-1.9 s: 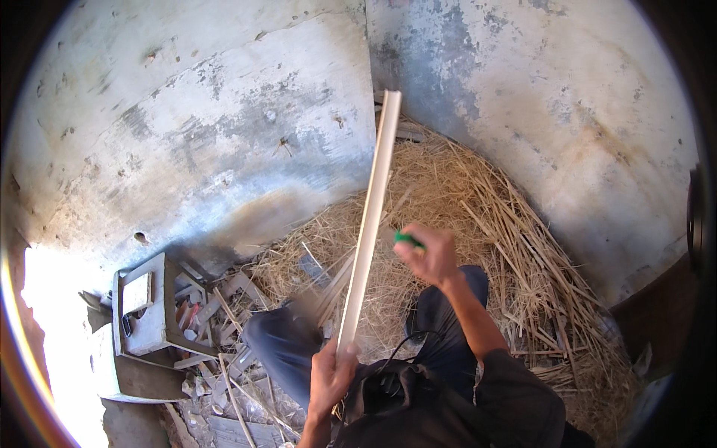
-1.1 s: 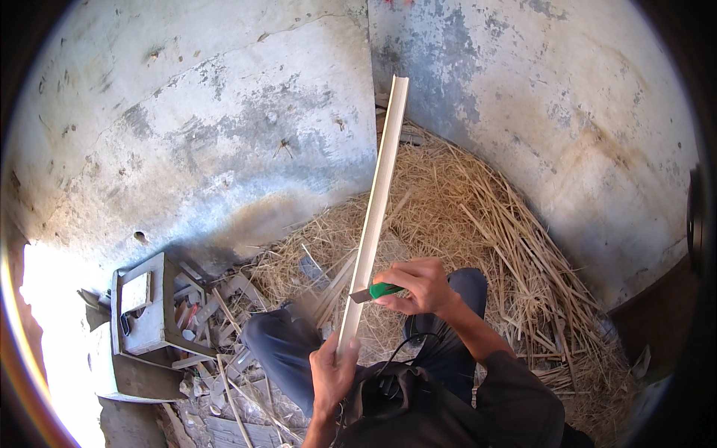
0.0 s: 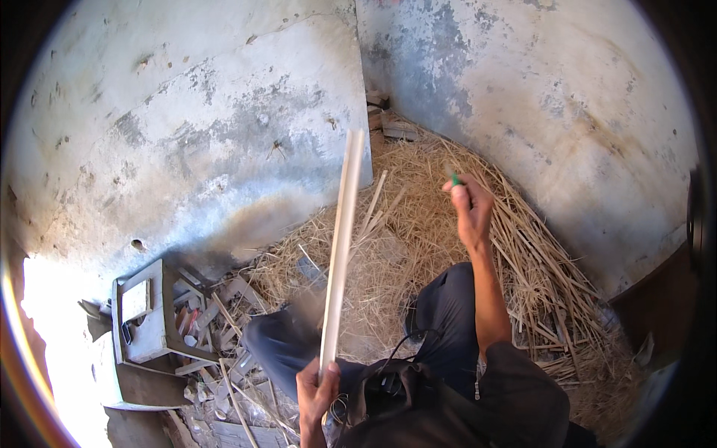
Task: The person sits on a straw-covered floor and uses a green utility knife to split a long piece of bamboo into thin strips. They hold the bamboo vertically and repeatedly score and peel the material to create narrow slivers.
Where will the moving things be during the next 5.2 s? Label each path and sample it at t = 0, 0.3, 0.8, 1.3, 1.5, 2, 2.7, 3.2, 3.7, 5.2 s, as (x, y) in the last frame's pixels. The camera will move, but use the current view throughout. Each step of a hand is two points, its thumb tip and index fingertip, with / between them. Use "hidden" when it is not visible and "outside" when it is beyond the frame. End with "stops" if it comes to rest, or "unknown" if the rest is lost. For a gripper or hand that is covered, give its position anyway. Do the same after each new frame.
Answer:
long split bamboo piece: (339, 252) (380, 226) (390, 215) (375, 198) (370, 196) (363, 205) (347, 233) (385, 267) (365, 220) (372, 266)
green utility knife: (456, 181) (408, 243) (403, 255) (378, 293) (378, 292) (375, 291) (371, 282) (437, 193) (374, 291) (463, 187)
left hand: (336, 361)/(339, 377) (350, 341)/(349, 350) (359, 314)/(357, 315) (360, 313)/(366, 314) (361, 314)/(368, 317) (354, 317)/(363, 330) (343, 335)/(350, 352) (351, 363)/(357, 375) (348, 333)/(349, 339) (351, 363)/(355, 375)
right hand: (454, 188)/(444, 185) (382, 251)/(373, 245) (380, 265)/(378, 260) (373, 304)/(375, 284) (371, 305)/(373, 284) (372, 298)/(377, 284) (366, 290)/(370, 274) (425, 203)/(421, 206) (368, 302)/(370, 283) (456, 196)/(447, 198)

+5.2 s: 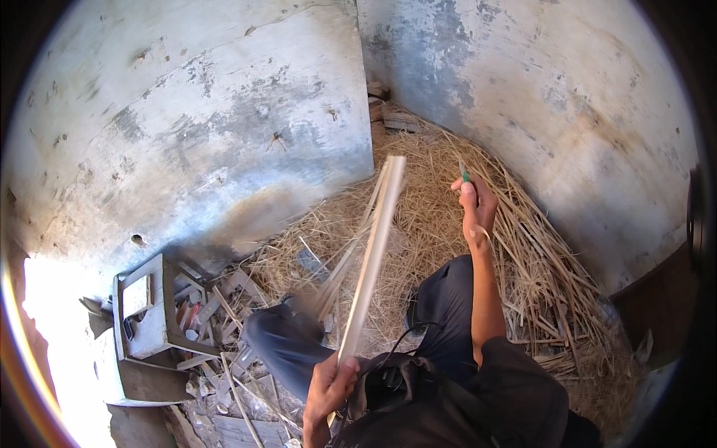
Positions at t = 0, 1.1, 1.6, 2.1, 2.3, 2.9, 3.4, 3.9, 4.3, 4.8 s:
long split bamboo piece: (373, 258) (386, 213) (382, 226) (373, 243) (371, 253) (314, 264) (383, 256) (384, 245) (379, 237) (374, 222)
green utility knife: (466, 178) (387, 281) (391, 281) (396, 262) (406, 241) (437, 215) (410, 234) (421, 220) (416, 226) (379, 280)
left hand: (351, 357)/(356, 369) (360, 334)/(362, 341) (359, 342)/(360, 355) (352, 353)/(353, 365) (350, 358)/(351, 370) (325, 348)/(333, 359) (358, 336)/(379, 358) (348, 324)/(368, 328) (359, 327)/(377, 330) (351, 316)/(365, 327)
right hand: (458, 188)/(450, 190) (378, 293)/(389, 271) (382, 292)/(396, 269) (387, 274)/(397, 254) (395, 252)/(403, 237) (422, 219)/(415, 210) (386, 250)/(371, 234) (393, 239)/(389, 232) (391, 239)/(389, 221) (376, 291)/(381, 271)

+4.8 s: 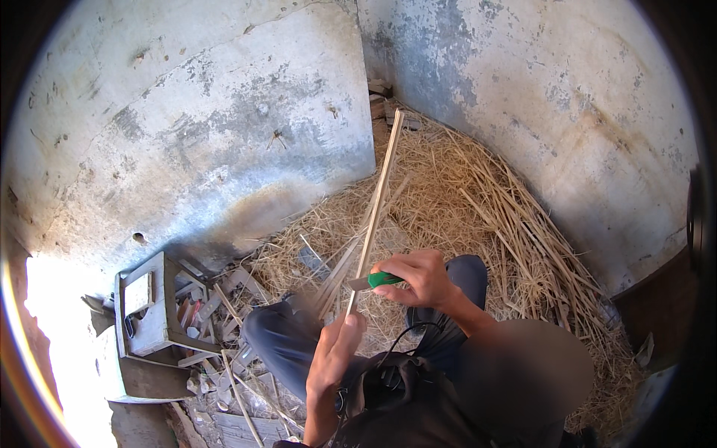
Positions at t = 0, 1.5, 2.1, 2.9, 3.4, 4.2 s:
long split bamboo piece: (373, 222) (366, 224) (366, 264) (349, 237) (354, 216) (362, 221)
green utility knife: (378, 280) (373, 288) (409, 207) (388, 245) (360, 285) (368, 279)
left hand: (349, 316)/(363, 328) (345, 319)/(344, 329) (341, 348)/(341, 357) (327, 318)/(346, 337) (333, 308)/(348, 330) (337, 315)/(349, 331)
right hand: (374, 292)/(379, 272) (371, 296)/(381, 274) (401, 215)/(408, 206) (384, 252)/(388, 240) (358, 297)/(363, 279) (363, 292)/(372, 272)

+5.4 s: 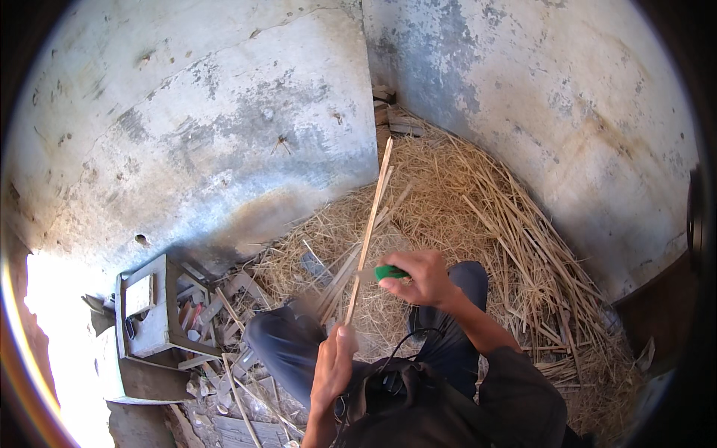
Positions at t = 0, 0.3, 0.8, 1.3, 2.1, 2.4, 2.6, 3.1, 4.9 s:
long split bamboo piece: (366, 240) (372, 225) (369, 231) (369, 239) (368, 268) (363, 268) (363, 266) (367, 253) (357, 288)
green utility knife: (385, 272) (374, 292) (372, 290) (382, 268) (403, 213) (396, 217) (399, 217) (399, 227) (418, 228)
left hand: (339, 327)/(351, 343) (345, 323)/(355, 335) (342, 325)/(358, 345) (340, 330)/(354, 355) (338, 350)/(351, 376) (337, 349)/(352, 371) (335, 343)/(353, 354) (350, 313)/(361, 320) (338, 321)/(355, 352)
right hand: (380, 282)/(386, 267) (370, 302)/(377, 283) (367, 300)/(378, 280) (376, 276)/(389, 259) (394, 222)/(405, 212) (391, 222)/(398, 224) (392, 223)/(393, 224) (389, 237)/(393, 227) (398, 238)/(391, 228)

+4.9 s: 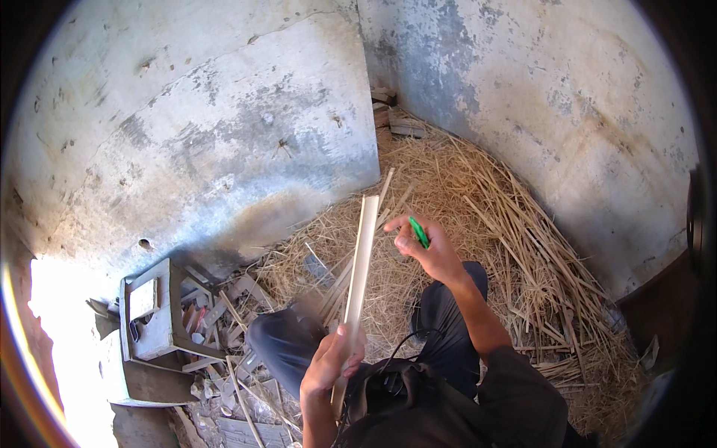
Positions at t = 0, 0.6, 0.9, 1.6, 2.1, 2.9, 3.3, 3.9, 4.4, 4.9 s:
long split bamboo piece: (357, 289) (388, 278) (381, 251) (390, 218) (378, 202) (360, 178) (357, 178) (359, 188) (404, 232) (366, 188)
green utility knife: (417, 230) (442, 206) (449, 198) (420, 227) (413, 240) (371, 296) (372, 294) (374, 292) (439, 204) (393, 272)
left hand: (338, 322)/(355, 353) (369, 360)/(370, 349) (349, 343)/(361, 348) (367, 331)/(369, 316) (356, 329)/(364, 331) (371, 317)/(349, 316) (362, 316)/(350, 317) (359, 325)/(349, 328) (370, 353)/(360, 350) (350, 328)/(342, 342)
right hand: (396, 239)/(390, 229) (410, 216)/(407, 213) (435, 202)/(421, 201) (389, 247)/(389, 245) (395, 252)/(390, 243) (366, 308)/(371, 289) (370, 302)/(374, 287) (372, 301)/(375, 283) (427, 214)/(424, 206) (386, 278)/(388, 261)

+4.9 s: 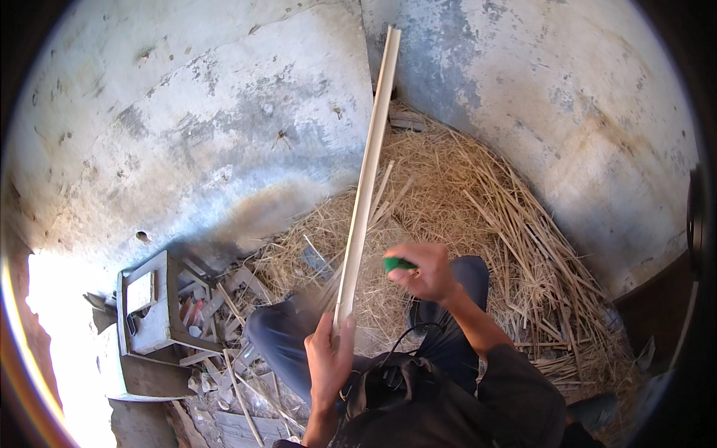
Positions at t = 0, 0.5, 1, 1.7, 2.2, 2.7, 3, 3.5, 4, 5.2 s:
long split bamboo piece: (367, 179) (375, 178) (374, 192) (377, 217) (359, 202) (382, 174) (375, 180) (447, 250) (350, 189) (370, 190)
green utility knife: (394, 264) (376, 289) (384, 275) (409, 219) (414, 235) (376, 294) (377, 291) (443, 191) (388, 274) (377, 286)
left hand: (350, 321)/(342, 335) (359, 322)/(354, 332) (356, 331)/(361, 343) (353, 351)/(355, 362) (344, 331)/(341, 342) (363, 321)/(356, 329) (363, 322)/(357, 333) (380, 355)/(378, 359) (346, 321)/(350, 322) (355, 332)/(361, 333)
right hand: (387, 271)/(389, 253) (369, 299)/(375, 281) (377, 289)/(385, 265) (407, 219)/(411, 211) (411, 238)/(403, 231) (371, 308)/(376, 284) (372, 305)/(378, 281) (437, 203)/(433, 201) (383, 284)/(381, 265) (374, 295)/(381, 274)

